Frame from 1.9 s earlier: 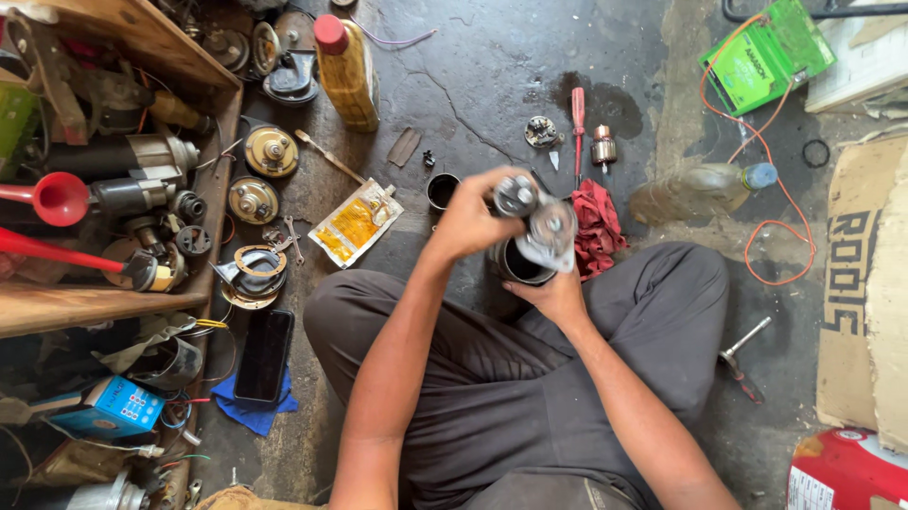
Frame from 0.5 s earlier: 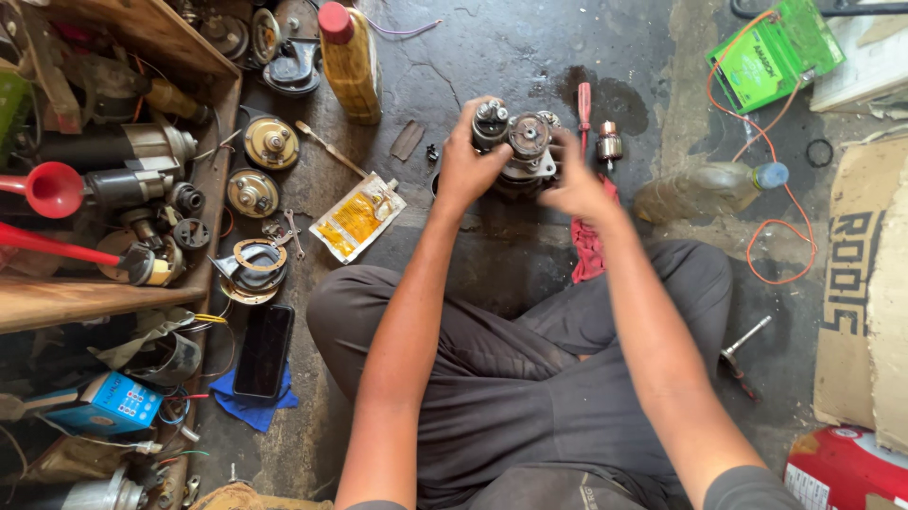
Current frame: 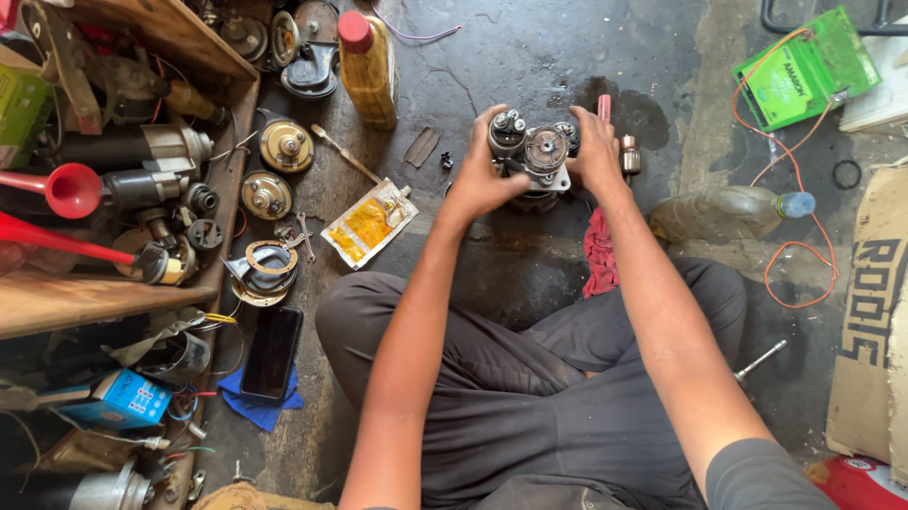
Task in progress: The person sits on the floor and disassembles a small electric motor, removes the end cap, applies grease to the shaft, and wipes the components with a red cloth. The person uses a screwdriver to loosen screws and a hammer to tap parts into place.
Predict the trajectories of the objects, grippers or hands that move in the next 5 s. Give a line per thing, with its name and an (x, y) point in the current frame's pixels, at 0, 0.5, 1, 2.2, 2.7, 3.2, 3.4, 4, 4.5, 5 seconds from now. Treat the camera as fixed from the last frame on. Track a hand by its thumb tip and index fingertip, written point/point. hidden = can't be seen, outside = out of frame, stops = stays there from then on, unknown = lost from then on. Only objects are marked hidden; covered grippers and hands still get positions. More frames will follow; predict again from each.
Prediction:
silver starter motor housing with solenoid: (533, 149) (529, 151) (526, 146) (529, 143) (532, 194) (562, 247) (566, 246) (524, 231) (526, 233) (506, 220)
red-handled screwdriver: (604, 111) (604, 111) (623, 119) (616, 136) stops
round black brush holder: (566, 136) (573, 138) (584, 149) (583, 159) stops
left hand: (523, 178)/(499, 104) (544, 200)/(476, 132) (531, 198)/(481, 121) (562, 164)/(497, 111) (509, 186)/(544, 170) (546, 248)/(554, 207) (556, 241)/(558, 208) (517, 227)/(512, 175) (509, 217)/(505, 162) (487, 198)/(506, 182)
right hand: (556, 154)/(568, 95) (559, 148)/(578, 105) (572, 152)/(592, 117) (572, 192)/(594, 151) (598, 270)/(588, 240) (616, 291)/(624, 283) (619, 292)/(624, 286) (567, 284)/(580, 280) (570, 285)/(587, 272) (542, 280)/(553, 261)

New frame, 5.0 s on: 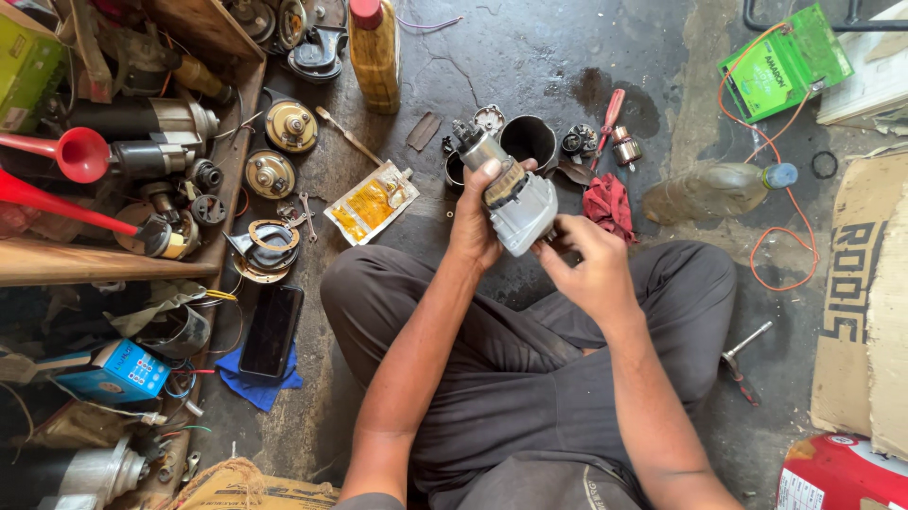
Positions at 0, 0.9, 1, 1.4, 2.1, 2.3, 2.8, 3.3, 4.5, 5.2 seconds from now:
silver starter motor housing with solenoid: (508, 188) (502, 189) (501, 188) (507, 188) (500, 175) (503, 178) (491, 170) (497, 167) (413, 149) (482, 165)
yellow grease packet: (372, 203) (372, 203) (372, 203) (372, 203) (372, 203) (372, 203) (372, 203) (368, 204) (472, 252) (523, 249)
left hand: (491, 165)/(508, 154) (486, 169)/(492, 144) (479, 171)/(489, 144) (503, 185)/(490, 145) (502, 192)/(492, 145) (511, 200)/(483, 143) (503, 187)/(467, 139) (513, 189)/(474, 138) (422, 169)/(421, 131) (483, 187)/(481, 145)
right hand: (542, 247)/(553, 228) (537, 247)/(535, 237) (540, 246)/(531, 242) (538, 245)/(525, 241) (527, 228)/(551, 223) (546, 234)/(556, 230) (549, 213)/(532, 227) (386, 235)/(366, 205) (505, 276)/(489, 261) (493, 287)/(514, 238)

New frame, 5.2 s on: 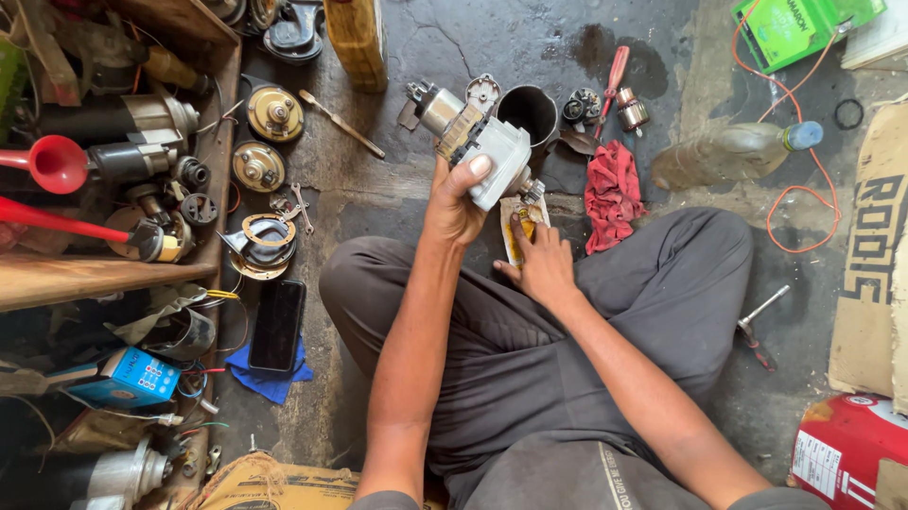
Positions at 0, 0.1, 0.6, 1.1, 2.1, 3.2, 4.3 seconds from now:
silver starter motor housing with solenoid: (475, 142) (474, 142) (475, 146) (480, 147) (490, 147) (494, 147) (506, 155)
yellow grease packet: (524, 227) (524, 226) (524, 228) (528, 249) stops
left hand: (477, 166)/(473, 119) (475, 166)/(471, 119) (474, 169)/(471, 124) (482, 168)/(477, 125) (505, 165)/(468, 112) (497, 166)/(483, 118) (505, 169)/(510, 129)
right hand: (496, 266)/(514, 213) (499, 267)/(515, 214) (498, 269)/(518, 208) (520, 243)/(541, 202) (606, 221)/(587, 185) (556, 244)/(553, 190) (560, 246)/(560, 211)

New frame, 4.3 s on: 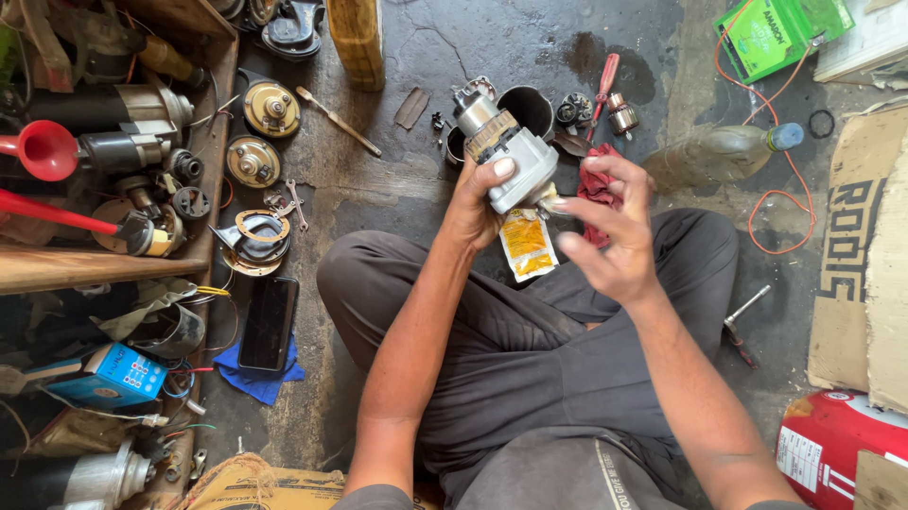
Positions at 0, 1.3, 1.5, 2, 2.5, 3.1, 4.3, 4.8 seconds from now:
left hand: (505, 166)/(509, 129) (510, 171)/(511, 132) (511, 171)/(504, 128) (514, 174)/(503, 129) (527, 172)/(506, 136) (523, 168)/(504, 137) (523, 172)/(496, 131) (504, 170)/(505, 145)
right hand: (560, 240)/(560, 205) (596, 243)/(570, 209) (592, 239)/(582, 205) (544, 219)/(612, 156) (555, 219)/(625, 164) (548, 216)/(637, 153) (549, 210)/(639, 140) (555, 218)/(619, 158)

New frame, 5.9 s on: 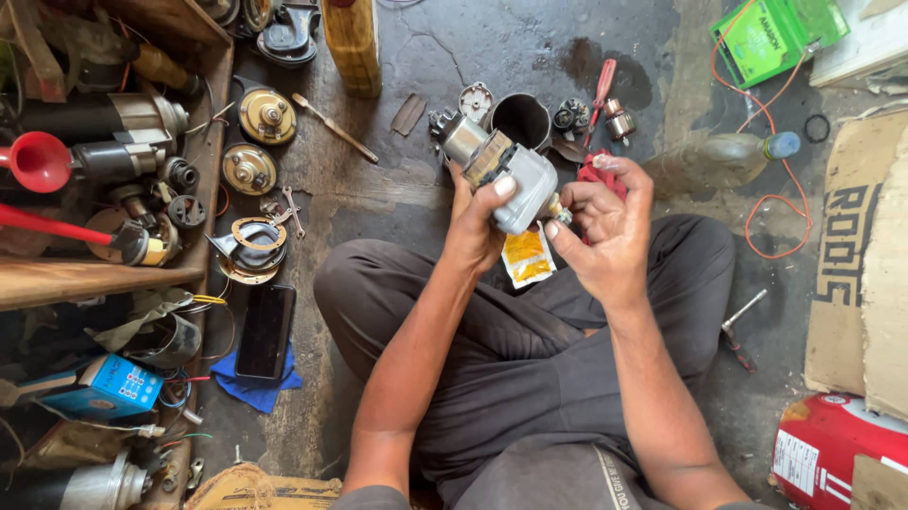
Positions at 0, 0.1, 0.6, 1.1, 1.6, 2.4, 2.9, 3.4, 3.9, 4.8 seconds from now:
silver starter motor housing with solenoid: (501, 170) (497, 167) (492, 160) (484, 157) (498, 163) (503, 165) (507, 168) (514, 172) stops
left hand: (503, 182)/(489, 141) (498, 184)/(486, 142) (509, 179)/(471, 131) (495, 168)/(469, 138) (503, 180)/(478, 130) (511, 175)/(495, 140) (514, 179)/(500, 144) (510, 183)/(528, 152) (507, 188)/(528, 156) (531, 184)/(508, 146)
right hand: (549, 225)/(604, 159) (544, 222)/(591, 159) (538, 237)/(557, 185) (546, 242)/(552, 189) (569, 232)/(547, 194) (546, 254)/(543, 226) (569, 256)/(564, 220) (616, 235)/(576, 225) (617, 229)/(581, 213) (555, 286)/(558, 238)

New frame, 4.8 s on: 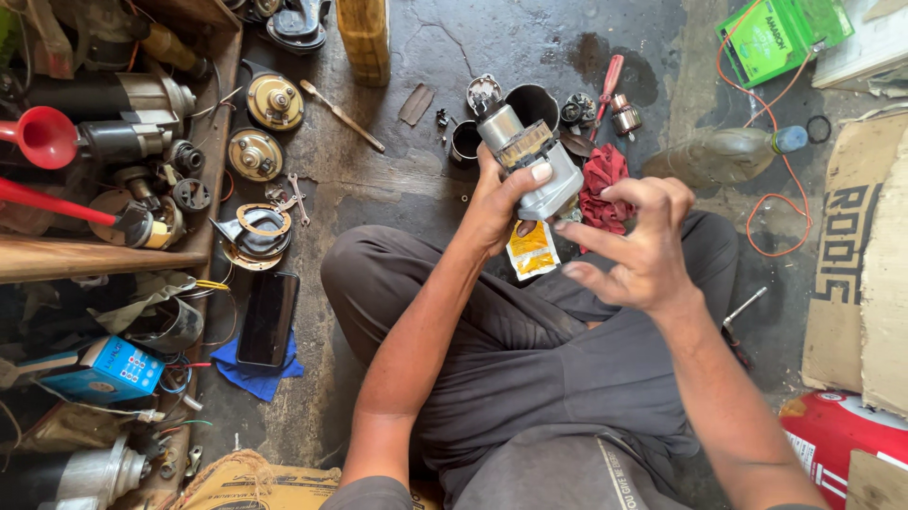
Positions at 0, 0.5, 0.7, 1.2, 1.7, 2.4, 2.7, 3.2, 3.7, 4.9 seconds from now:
silver starter motor housing with solenoid: (528, 160) (529, 160) (532, 161) (528, 161) (530, 160) (526, 162) (516, 162) (528, 166) (530, 167) (449, 131)
left hand: (541, 172)/(518, 135) (546, 174)/(515, 134) (547, 177)/(516, 133) (546, 176)/(510, 132) (549, 178)/(510, 131) (558, 173)/(497, 137) (550, 168)/(490, 147) (550, 167)/(509, 155) (553, 167)/(508, 148) (454, 125)/(450, 120)
right hand: (565, 271)/(568, 226) (589, 257)/(596, 218) (637, 212)/(600, 196) (588, 253)/(580, 211) (652, 190)/(586, 197) (552, 258)/(581, 212) (553, 242)/(571, 205) (575, 257)/(579, 205) (580, 239)/(561, 224) (558, 193)/(559, 141)

